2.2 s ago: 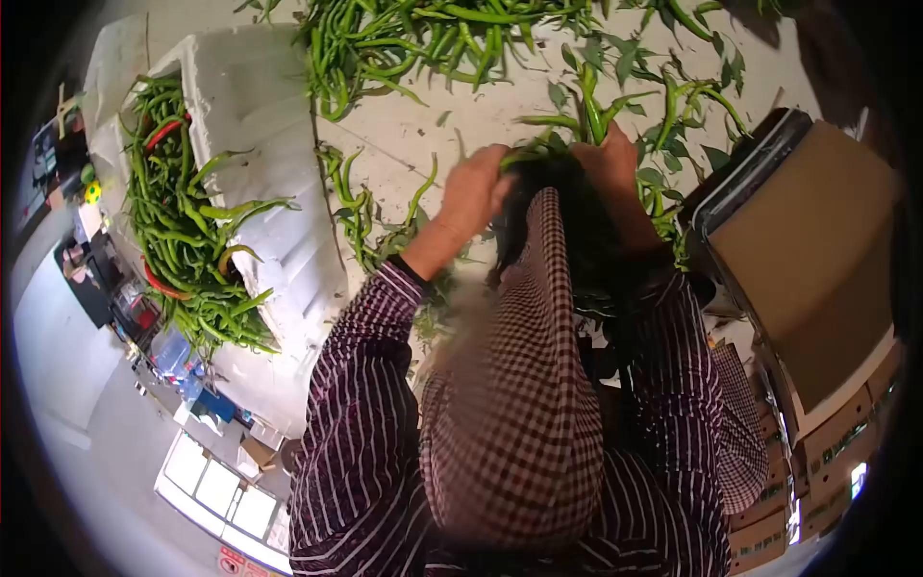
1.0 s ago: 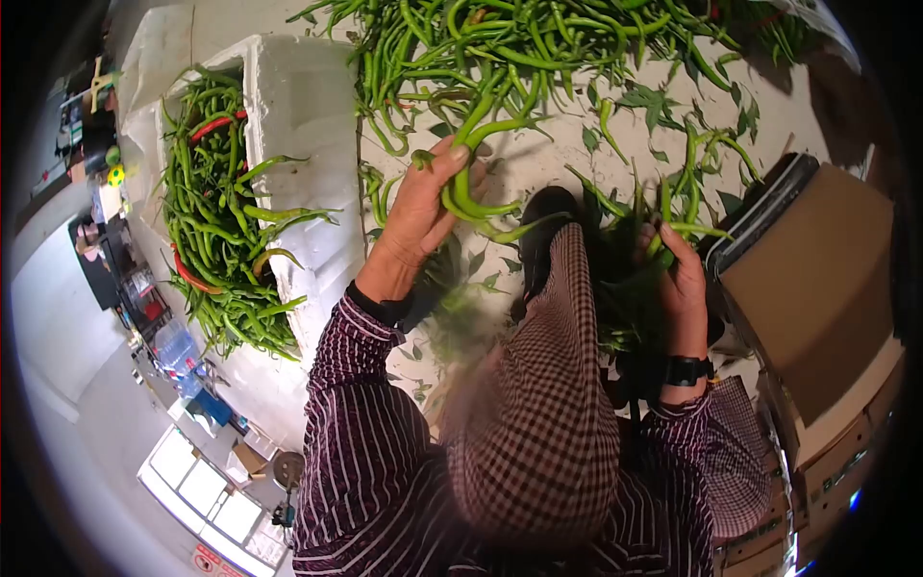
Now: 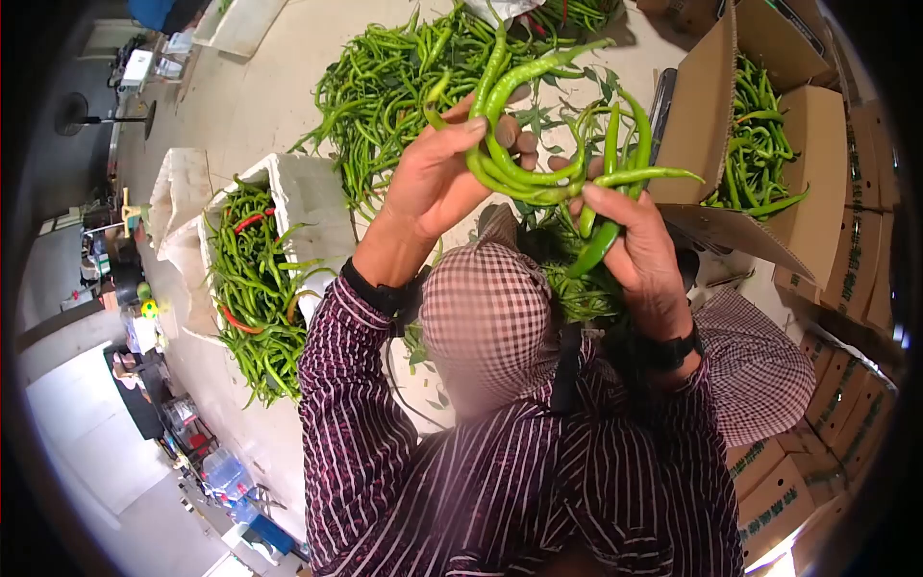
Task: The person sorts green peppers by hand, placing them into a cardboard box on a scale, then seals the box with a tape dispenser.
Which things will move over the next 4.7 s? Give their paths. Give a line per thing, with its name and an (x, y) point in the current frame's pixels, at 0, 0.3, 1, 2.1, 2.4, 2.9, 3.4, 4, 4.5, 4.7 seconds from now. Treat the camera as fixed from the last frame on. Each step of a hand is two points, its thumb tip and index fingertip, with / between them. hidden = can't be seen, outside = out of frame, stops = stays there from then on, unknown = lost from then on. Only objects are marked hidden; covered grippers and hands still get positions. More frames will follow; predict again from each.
bunch of curved green peppers: (493, 130) (616, 147) (771, 310) (822, 353) (820, 355) (810, 322) (764, 259) (756, 216) (772, 281) (769, 282)
small bunch of long green peppers: (613, 180) (719, 216) (798, 329) (825, 333) (829, 335) (822, 304) (790, 271) (821, 308) (813, 291) (818, 297)
left hand: (480, 120)/(519, 92) (603, 201)/(620, 139) (650, 381)/(689, 322) (751, 238)/(791, 194) (741, 244)/(753, 244) (766, 297)/(783, 260) (760, 290)/(764, 254) (761, 233)/(770, 197) (768, 320)/(773, 281) (757, 318)/(768, 274)
right hand: (594, 189)/(589, 167) (673, 228)/(670, 198) (804, 322)/(805, 287) (813, 349)/(807, 312) (808, 361)/(807, 314) (794, 325)/(794, 284) (779, 285)/(765, 241) (829, 299)/(820, 249) (790, 287)/(786, 254) (793, 295)/(793, 262)

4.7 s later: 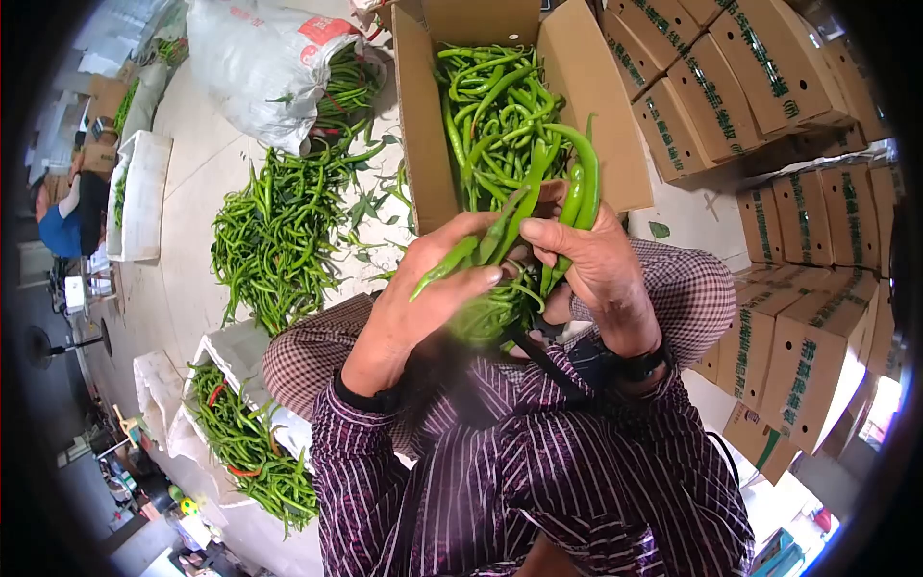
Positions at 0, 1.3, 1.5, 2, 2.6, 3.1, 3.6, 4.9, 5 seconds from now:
bunch of curved green peppers: (498, 234) (439, 266) (452, 273) (402, 289) (468, 180) hidden hidden hidden hidden
small bunch of long green peppers: (580, 195) (582, 254) (576, 262) (558, 285) (584, 301) (576, 246) (539, 253) (471, 159) (482, 135)
left hand: (499, 275)/(502, 225) (479, 275)/(467, 224) (487, 283)/(481, 250) (405, 261)/(428, 228) (471, 97)/(440, 44) (551, 289)/(544, 248) (529, 281)/(542, 265) (479, 213)/(481, 189) (491, 192)/(484, 170)
right hand: (527, 225)/(522, 193) (541, 288)/(526, 273) (530, 295)/(519, 277) (524, 318)/(509, 293) (604, 249)/(543, 240) (581, 255)/(536, 219) (568, 246)/(549, 225) (523, 316)/(512, 294) (518, 317)/(506, 300)

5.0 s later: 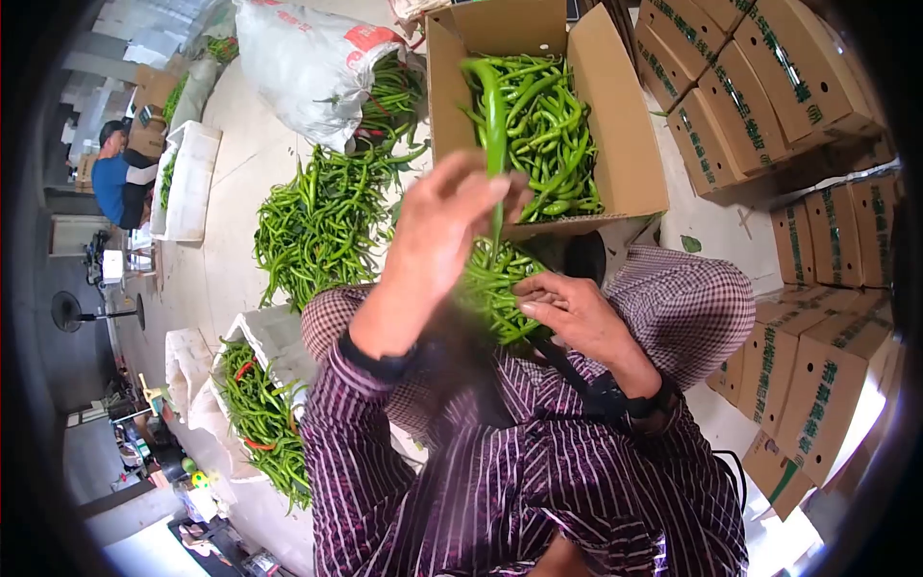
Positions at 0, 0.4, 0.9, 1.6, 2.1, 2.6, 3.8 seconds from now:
large handful of green peppers: hidden hidden hidden (301, 290) (308, 283) (297, 299) (250, 250)
red-tipped brownish pepper: hidden hidden hidden hidden hidden (338, 351) (323, 272)
curled green pepper: hidden hidden hidden hidden hidden (330, 338) (326, 310)
left hand: (499, 182)/(498, 165) (354, 152)/(373, 140) (357, 306)/(357, 302) (309, 296)/(298, 300) (321, 287)/(304, 291) (295, 295)/(305, 292) (235, 230)/(258, 221)
right hand: (529, 308)/(520, 292) (467, 284)/(459, 277) (421, 285)/(422, 279) (410, 271)/(415, 272) (402, 281)/(405, 282) (408, 280)/(410, 282) (265, 255)/(274, 257)

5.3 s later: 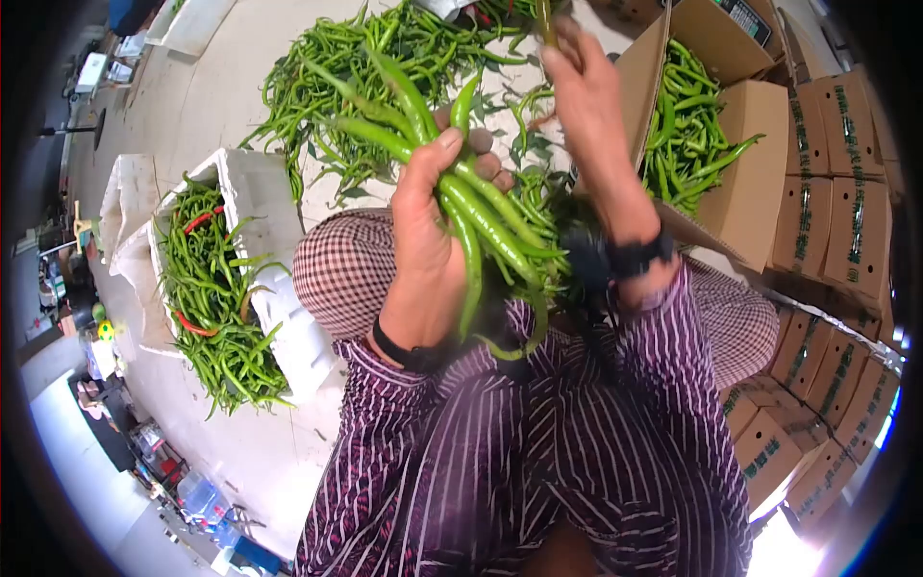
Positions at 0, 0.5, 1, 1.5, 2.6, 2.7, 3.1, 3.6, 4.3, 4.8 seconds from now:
large handful of green peppers: (444, 166) (471, 159) (448, 152) (487, 163) (519, 186) (516, 186) (506, 169) (528, 173) (531, 197) (529, 206)
red-tipped brownish pepper: (545, 22) (547, 58) stops
curled green pepper: (539, 310) (551, 291) (573, 236) hidden hidden hidden hidden hidden hidden hidden
thick straight green pepper: (483, 219) (501, 200) (474, 177) (510, 214) (529, 237) (543, 216) (672, 173) hidden hidden hidden
pair of long green peppers: hidden hidden hidden hidden hidden hidden hidden (534, 89) (549, 162) (579, 187)
left hand: (447, 133)/(456, 119) (470, 116)/(488, 104) (427, 115)/(453, 100) (493, 130)/(515, 108) (544, 142)/(546, 154) (533, 136)/(539, 152) (523, 135)/(534, 123) (547, 153)/(557, 124) (534, 162)/(555, 164) (525, 160)/(537, 151)
right hand: (552, 48)/(564, 29) (547, 196)/(507, 199) (603, 245)/(567, 227) (605, 240)/(597, 211) (530, 215)/(519, 187) (536, 211)/(523, 185) (677, 175)/(651, 150) (605, 232)/(595, 209) (560, 189)/(541, 183) (555, 237)/(558, 214)

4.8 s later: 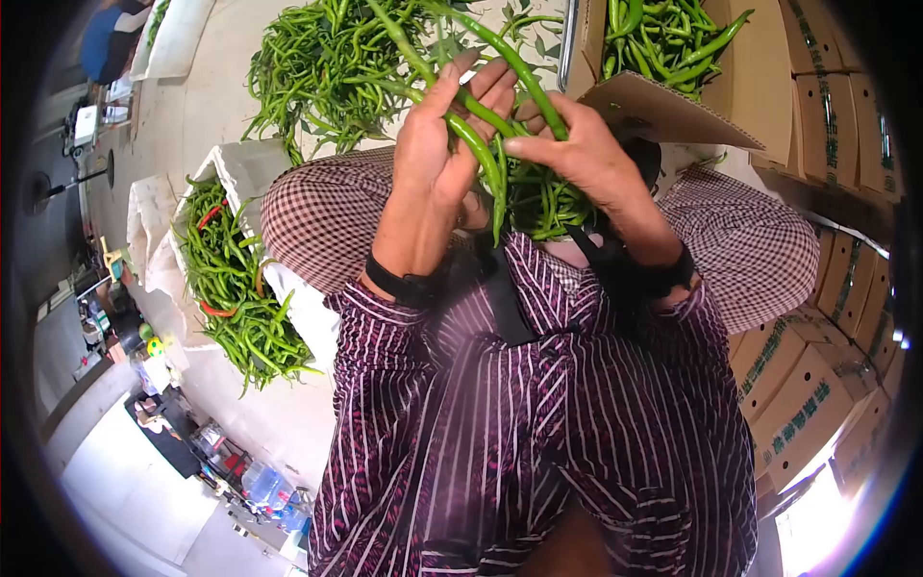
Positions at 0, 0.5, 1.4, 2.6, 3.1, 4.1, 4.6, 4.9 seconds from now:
large handful of green peppers: (476, 113) (247, 97) (473, 126) outside (435, 8) (576, 47) (580, 43) (588, 46)
pair of long green peppers: (526, 79) (526, 93) (534, 67) (528, 2) (521, 34) (670, 57) (661, 70) (670, 76)
left hand: (449, 63)/(476, 57) (260, 58)/(279, 52) (476, 126)/(474, 119) outside outside (562, 23)/(567, 18) (637, 55)/(603, 18) (649, 51)/(615, 23)
right hand: (508, 138)/(514, 116) (534, 127)/(525, 123) (531, 107)/(522, 98) (531, 52)/(510, 43) (484, 83)/(461, 45) (652, 82)/(626, 46) (652, 102)/(612, 85) (667, 114)/(624, 82)

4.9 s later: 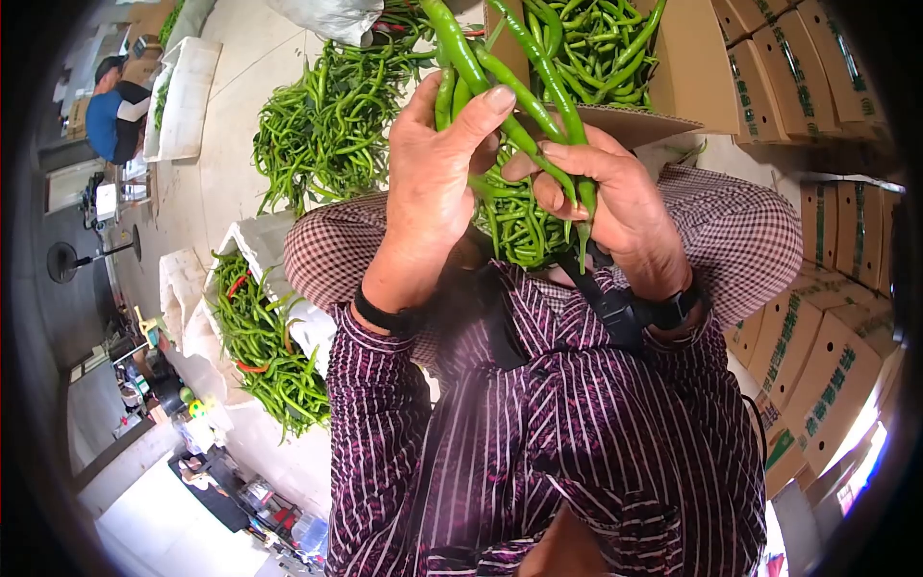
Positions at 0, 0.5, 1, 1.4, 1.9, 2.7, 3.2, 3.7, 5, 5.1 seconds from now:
large handful of green peppers: (498, 94) (491, 114) (455, 198) (414, 197) (509, 15) (569, 46) (569, 46) hidden hidden hidden
pair of long green peppers: (555, 101) (568, 124) (598, 142) (586, 120) (547, 41) hidden hidden hidden hidden hidden
loose clump of green peppers: hidden hidden hidden hidden hidden hidden (330, 127) (330, 127) (325, 151) (344, 153)
left hand: (508, 94)/(487, 75) (497, 115)/(482, 97) (479, 220)/(462, 199) (444, 194)/(433, 169) outside (380, 140)/(383, 133) (400, 196)/(399, 189) (339, 127)/(306, 113) (330, 156)/(308, 152) (350, 163)/(328, 163)
right hand: (555, 140)/(519, 122) (548, 166)/(521, 138) (580, 170)/(572, 152) (565, 172)/(566, 157) (606, 188)/(607, 157) (646, 13)/(648, 8) (637, 2)/outside (643, 77)/(605, 60) (454, 190)/(451, 178) (449, 181)/(448, 169)

